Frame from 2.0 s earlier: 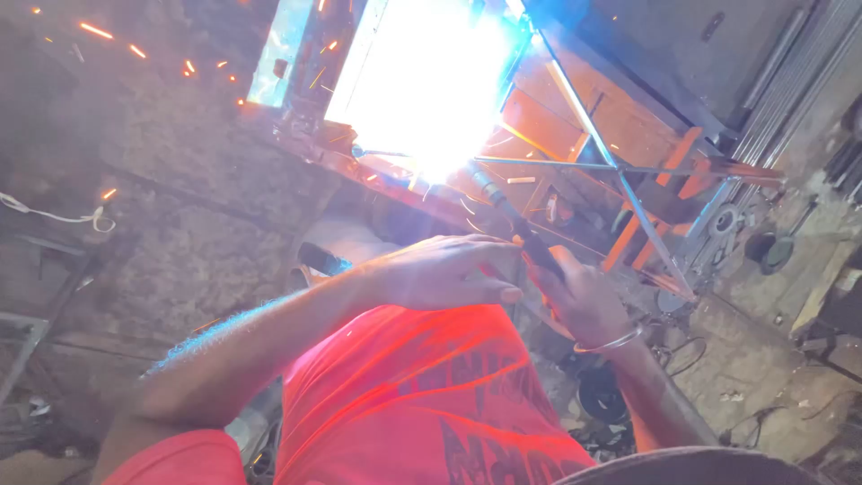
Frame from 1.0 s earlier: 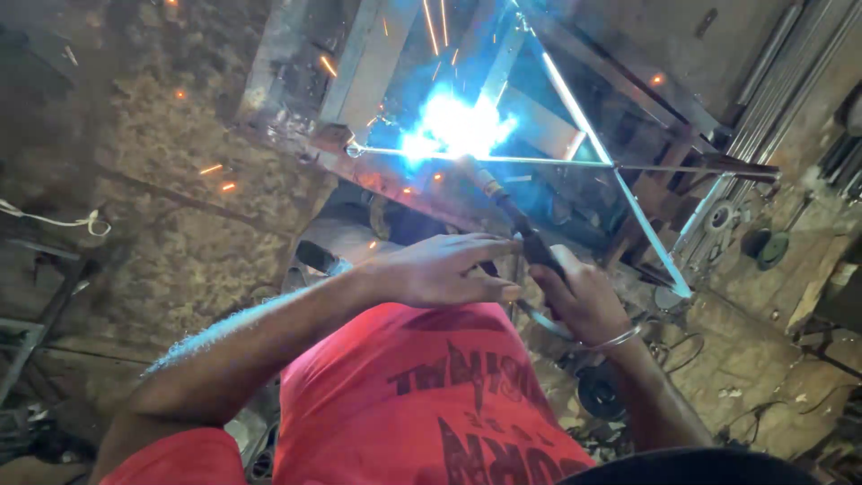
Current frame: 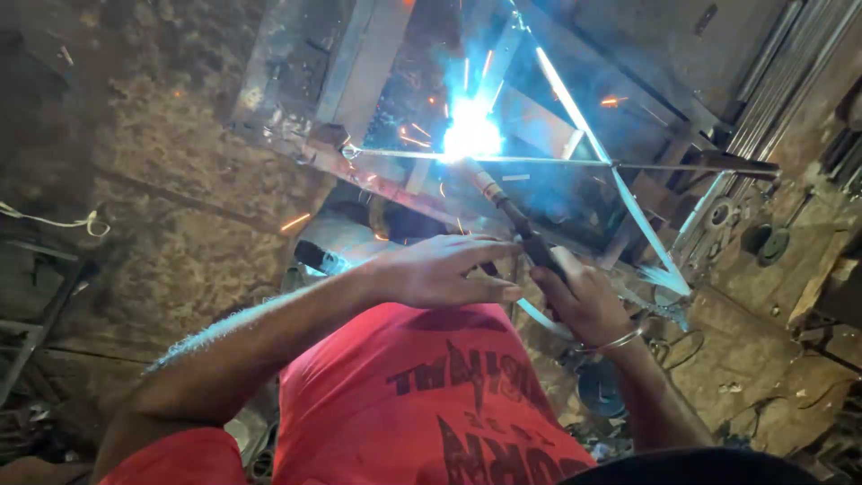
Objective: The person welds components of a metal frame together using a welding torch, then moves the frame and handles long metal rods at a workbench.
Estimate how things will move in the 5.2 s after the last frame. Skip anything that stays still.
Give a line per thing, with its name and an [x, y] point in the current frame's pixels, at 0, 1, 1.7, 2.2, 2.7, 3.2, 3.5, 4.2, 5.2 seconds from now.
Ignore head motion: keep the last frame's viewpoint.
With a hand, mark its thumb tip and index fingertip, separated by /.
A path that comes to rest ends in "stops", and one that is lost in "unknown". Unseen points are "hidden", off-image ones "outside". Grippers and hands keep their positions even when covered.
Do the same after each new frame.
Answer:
black MIG welding torch with cable: [532, 242] [537, 243] [549, 250] [641, 278] [736, 317] [775, 291] [781, 316] [526, 252] [534, 232]
left hand: [516, 299]/[524, 247] [517, 299]/[525, 245] [527, 302]/[538, 247] [583, 280]/[575, 241] [622, 297]/[599, 256] [607, 295]/[578, 259] [596, 233]/[582, 187] [575, 227]/[552, 172] [567, 240]/[541, 181]
right hand: [538, 272]/[540, 265] [543, 272]/[545, 267] [548, 272]/[557, 290] [648, 297]/[628, 291] [742, 332]/[717, 330] [786, 313]/[757, 300] [791, 333]/[759, 313] [519, 265]/[510, 250] [528, 244]/[512, 234]

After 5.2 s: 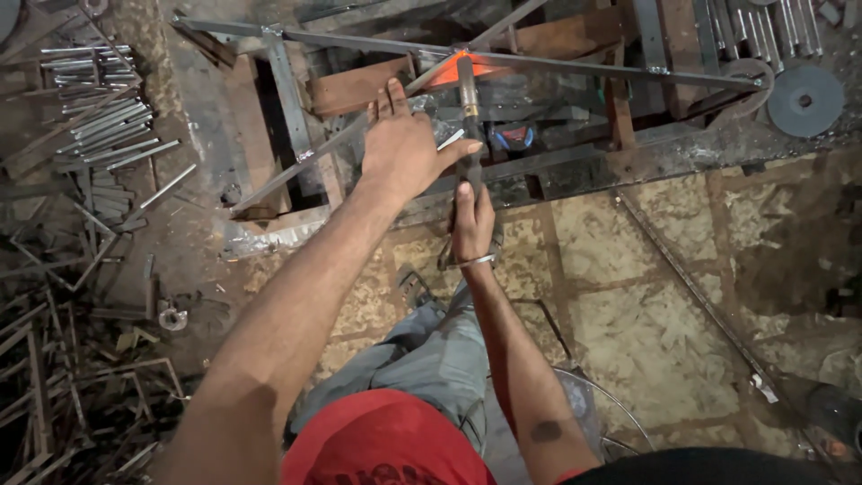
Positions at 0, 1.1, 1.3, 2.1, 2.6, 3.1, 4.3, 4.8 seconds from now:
right hand: [468, 184]/[456, 188] [467, 177]/[458, 180] [467, 180]/[459, 172] [468, 181]/[459, 183] [469, 179]/[456, 166] [466, 184]/[460, 180] [466, 184]/[456, 191] [467, 181]/[454, 180]

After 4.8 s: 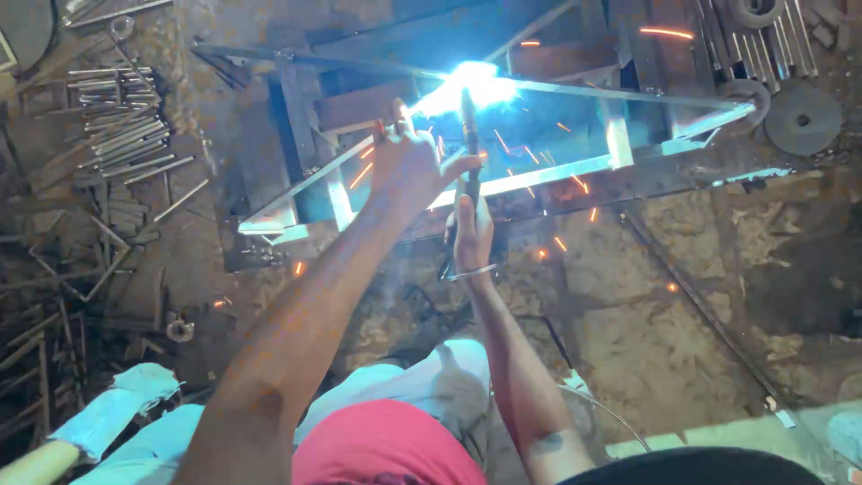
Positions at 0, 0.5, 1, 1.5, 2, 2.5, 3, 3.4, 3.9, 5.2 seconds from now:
black MIG welding torch with cable: [470, 182] [469, 185] [470, 183] [470, 183] [470, 186] [468, 184] [473, 186] [516, 234] [679, 267] [715, 31]
left hand: [479, 165]/[424, 131] [475, 168]/[413, 145] [477, 165]/[416, 149] [476, 167]/[414, 142] [478, 171]/[425, 153] [475, 163]/[423, 118] [478, 167]/[418, 134] [474, 169]/[416, 137] [460, 167]/[422, 139] [453, 140]/[420, 116]
right hand: [467, 195]/[454, 194] [466, 197]/[457, 207] [466, 195]/[454, 194] [466, 197]/[454, 204] [467, 201]/[457, 208] [465, 198]/[454, 204] [471, 203]/[459, 197] [515, 248]/[503, 249] [702, 281]/[663, 259] [756, 24]/[692, 66]

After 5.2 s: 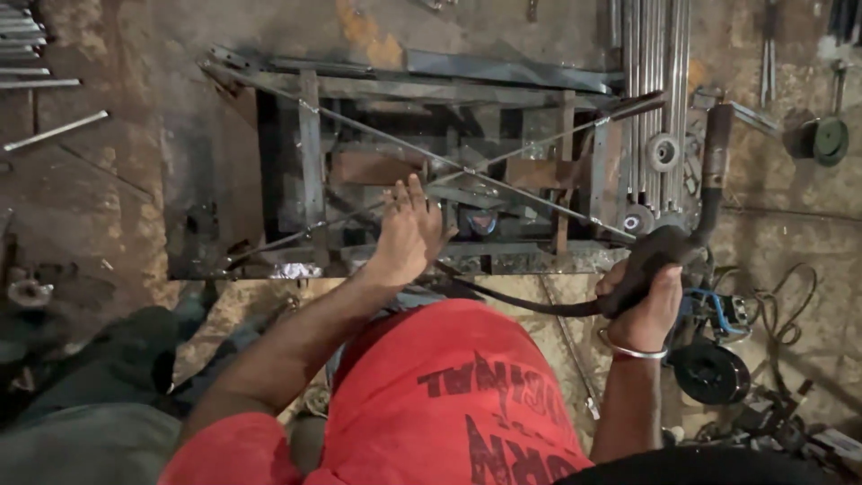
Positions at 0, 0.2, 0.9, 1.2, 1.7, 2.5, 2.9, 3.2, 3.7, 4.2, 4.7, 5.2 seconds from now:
black MIG welding torch with cable: [657, 256] [647, 245] [740, 266] [739, 252] [812, 326] outside outside outside outside outside outside outside
left hand: [451, 232]/[426, 202] [449, 232]/[425, 204] [454, 226]/[429, 210] [453, 225]/[426, 211] [455, 224]/[440, 204] [582, 324]/[579, 313] [616, 323]/[612, 313] [621, 304]/[618, 297] [656, 306]/[645, 305] [732, 293]/[713, 293] [742, 254]/[733, 261] [780, 161]/[760, 166]
right hand: [681, 273]/[637, 263] [675, 261]/[629, 248] [776, 277]/[714, 260] [773, 263]/[718, 242] [855, 356]/[778, 322] outside outside outside outside outside outside outside

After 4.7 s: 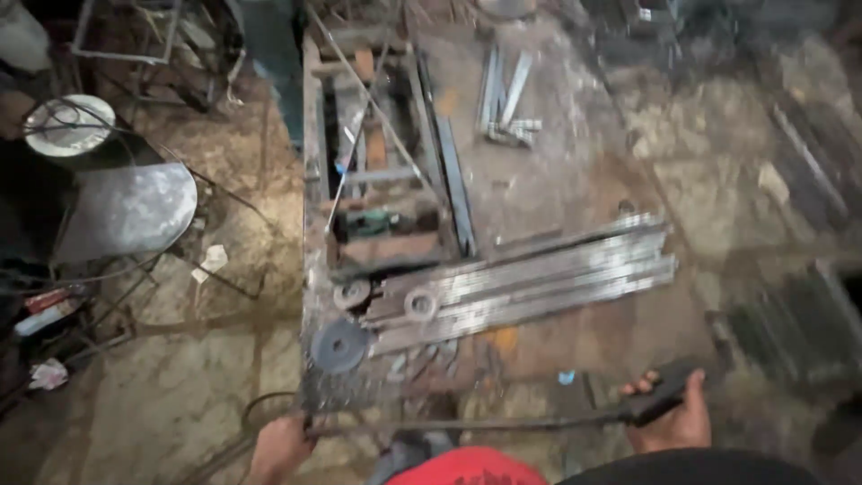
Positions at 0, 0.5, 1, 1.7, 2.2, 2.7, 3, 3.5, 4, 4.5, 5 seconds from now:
black MIG welding torch with cable: [671, 387] [722, 247] [740, 146] [738, 127] [485, 88] [439, 110] stops
left hand: [314, 432]/[305, 426] [430, 446]/[423, 429] [438, 410]/[406, 393] [528, 264]/[518, 253] [524, 283]/[523, 257] [525, 278]/[527, 254] stops
right hand: [705, 376]/[654, 381] [742, 241]/[705, 259] [761, 163]/[713, 173] [756, 103]/[711, 123] [501, 73]/[480, 99] [447, 97]/[432, 122] stops

